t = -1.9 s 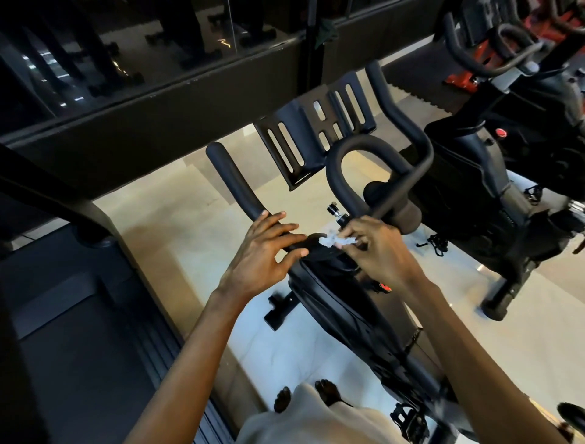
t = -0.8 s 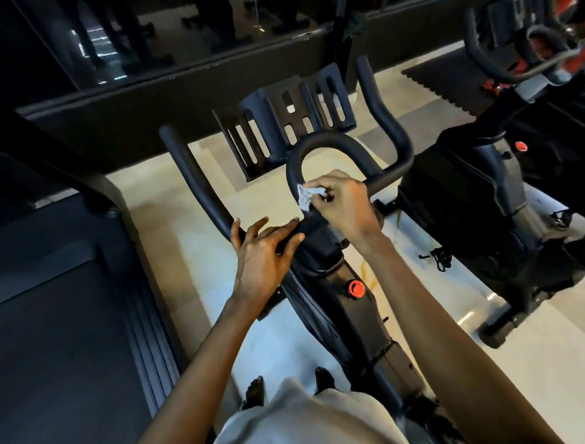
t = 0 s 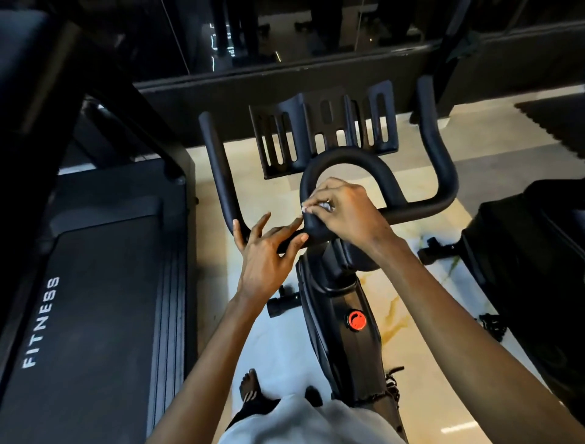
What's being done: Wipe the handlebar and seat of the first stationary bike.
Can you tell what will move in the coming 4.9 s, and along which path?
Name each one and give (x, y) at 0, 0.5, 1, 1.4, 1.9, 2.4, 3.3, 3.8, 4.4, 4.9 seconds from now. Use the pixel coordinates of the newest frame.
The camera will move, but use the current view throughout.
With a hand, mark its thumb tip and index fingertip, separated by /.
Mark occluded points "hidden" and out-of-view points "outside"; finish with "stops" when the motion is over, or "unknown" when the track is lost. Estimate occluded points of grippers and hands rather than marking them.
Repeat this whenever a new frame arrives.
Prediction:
crumpled white wipe: (321, 206) (328, 181) (341, 154) (345, 151) (368, 156) (392, 173) (407, 212) (379, 217) (347, 196) (367, 212)
left hand: (301, 232)/(298, 215) (314, 224)/(294, 196) (321, 207)/(299, 182) (321, 199)/(299, 175) (321, 193)/(301, 162) (325, 192)/(305, 160) (337, 241)/(303, 174) (325, 242)/(299, 181) (321, 238)/(319, 208) (319, 237)/(323, 211)
right hand: (309, 202)/(304, 196) (312, 176)/(306, 167) (334, 153)/(331, 143) (345, 149)/(342, 138) (369, 155)/(365, 143) (395, 170)/(391, 163) (399, 207)/(395, 199) (370, 215)/(364, 207) (341, 204)/(336, 205) (360, 211)/(360, 202)

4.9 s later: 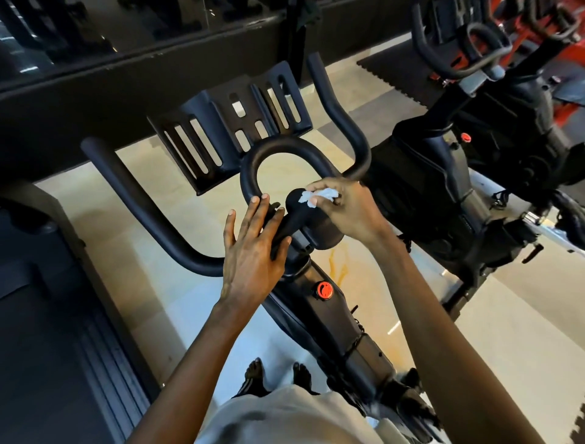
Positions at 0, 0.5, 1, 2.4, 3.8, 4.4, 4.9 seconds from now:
crumpled white wipe: (318, 196) (337, 227) (334, 227) (369, 158) (355, 122) (348, 113) (342, 106)
left hand: (283, 235)/(276, 209) (299, 223)/(290, 200) (302, 221)/(291, 199) (348, 186)/(342, 160) (359, 175)/(347, 173) (370, 168)/(358, 147) (371, 167)/(362, 141)
right hand: (312, 198)/(307, 189) (333, 229)/(330, 219) (336, 230)/(331, 222) (373, 161)/(372, 158) (358, 123)/(351, 119) (351, 117)/(345, 112) (345, 107)/(338, 103)

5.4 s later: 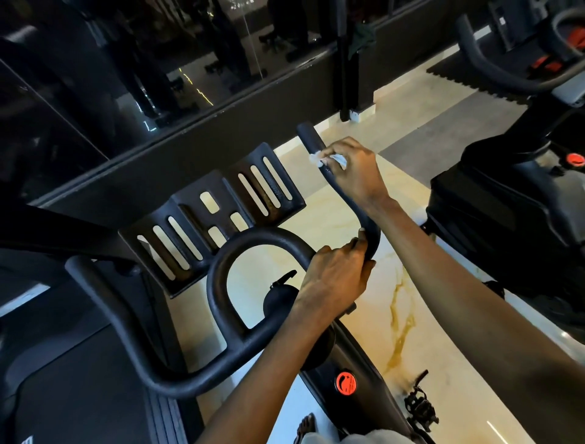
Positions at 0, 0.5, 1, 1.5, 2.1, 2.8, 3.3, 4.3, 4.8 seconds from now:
crumpled white wipe: (326, 159) (320, 148) (319, 135) (311, 142) (236, 172) (249, 173) (261, 191) (283, 211) (270, 215)
left hand: (373, 256)/(364, 222) (372, 256)/(364, 231) (325, 259)/(322, 243) (300, 253)/(299, 227) (214, 193)/(204, 163) (218, 187)/(209, 164) (218, 186)/(209, 164) (219, 188)/(209, 163) (215, 195)/(206, 164)
right hand: (330, 159)/(326, 158) (320, 144)/(317, 142) (319, 134)/(318, 130) (310, 144)/(309, 140) (241, 179)/(234, 171) (252, 177)/(247, 174) (258, 189)/(253, 185) (282, 205)/(281, 204) (267, 211)/(264, 206)

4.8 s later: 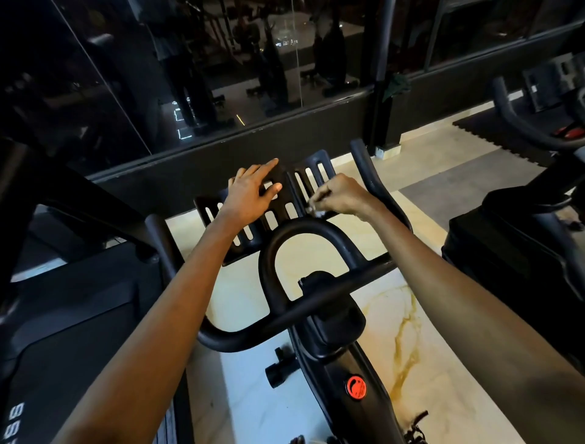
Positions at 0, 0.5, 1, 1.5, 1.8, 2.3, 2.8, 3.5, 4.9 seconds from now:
crumpled white wipe: (317, 211) (302, 181) (298, 183) (271, 190) (262, 197) (264, 188) (279, 202) (268, 221) (223, 200)
left hand: (277, 185)/(273, 159) (264, 183)/(261, 171) (246, 183)/(253, 176) (223, 201)/(230, 186) (227, 201)/(232, 182) (227, 201)/(231, 178) (224, 201)/(230, 177) (214, 200)/(220, 188) (184, 201)/(195, 191)
right hand: (316, 207)/(313, 203) (301, 191)/(299, 185) (298, 184)/(296, 176) (275, 186)/(269, 182) (259, 200)/(256, 196) (263, 193)/(261, 183) (282, 201)/(278, 198) (269, 217)/(265, 214) (221, 205)/(219, 191)

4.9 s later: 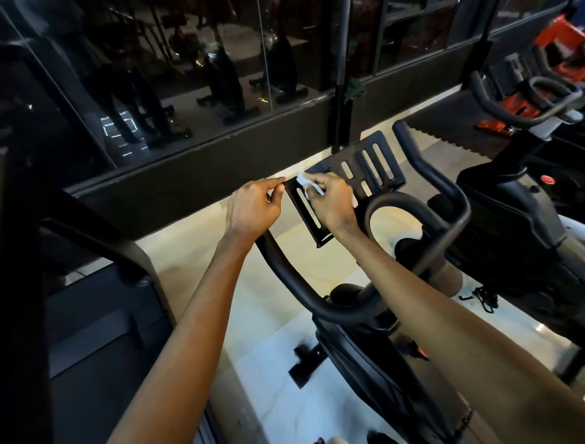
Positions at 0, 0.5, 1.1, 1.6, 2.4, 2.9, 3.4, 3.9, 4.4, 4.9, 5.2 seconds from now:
crumpled white wipe: (308, 183) (310, 209) (330, 226) (333, 237) (394, 268) (418, 287) (444, 281) outside outside outside outside
left hand: (278, 185)/(281, 176) (289, 185)/(283, 176) (297, 216)/(277, 205) (305, 222)/(285, 209) (379, 314)/(361, 292) (378, 309)/(368, 286) (389, 307)/(391, 275) (440, 330)/(450, 307) outside outside outside
right hand: (307, 188)/(301, 175) (309, 214)/(307, 212) (346, 229)/(335, 227) (335, 240)/(329, 241) (402, 276)/(396, 270) (428, 290)/(423, 287) (457, 286)/(450, 282) outside outside outside outside

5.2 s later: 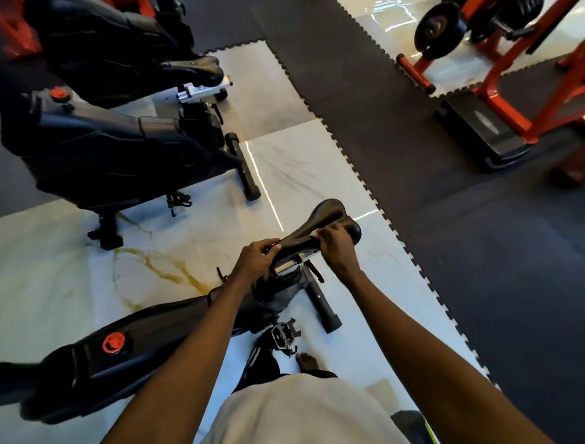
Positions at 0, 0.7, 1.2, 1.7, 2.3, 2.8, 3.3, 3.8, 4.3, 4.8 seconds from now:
crumpled white wipe: (316, 234) (309, 226) (267, 247) (308, 249) (345, 237) (359, 237) (336, 245) (339, 218) (334, 215) (321, 213)
left hand: (279, 248)/(280, 243) (271, 249)/(273, 243) (244, 242)/(251, 243) (277, 247)/(280, 240) (297, 246)/(291, 232) (299, 243)/(291, 233) (299, 240)/(289, 234) (302, 237)/(289, 232) (302, 236)/(289, 234) (300, 240)/(265, 251)
right hand: (319, 235)/(318, 237) (312, 225)/(311, 226) (270, 253)/(270, 245) (311, 250)/(312, 249) (346, 238)/(350, 237) (359, 240)/(360, 240) (337, 249)/(339, 248) (340, 221)/(337, 218) (333, 219)/(330, 217) (325, 218)/(319, 217)

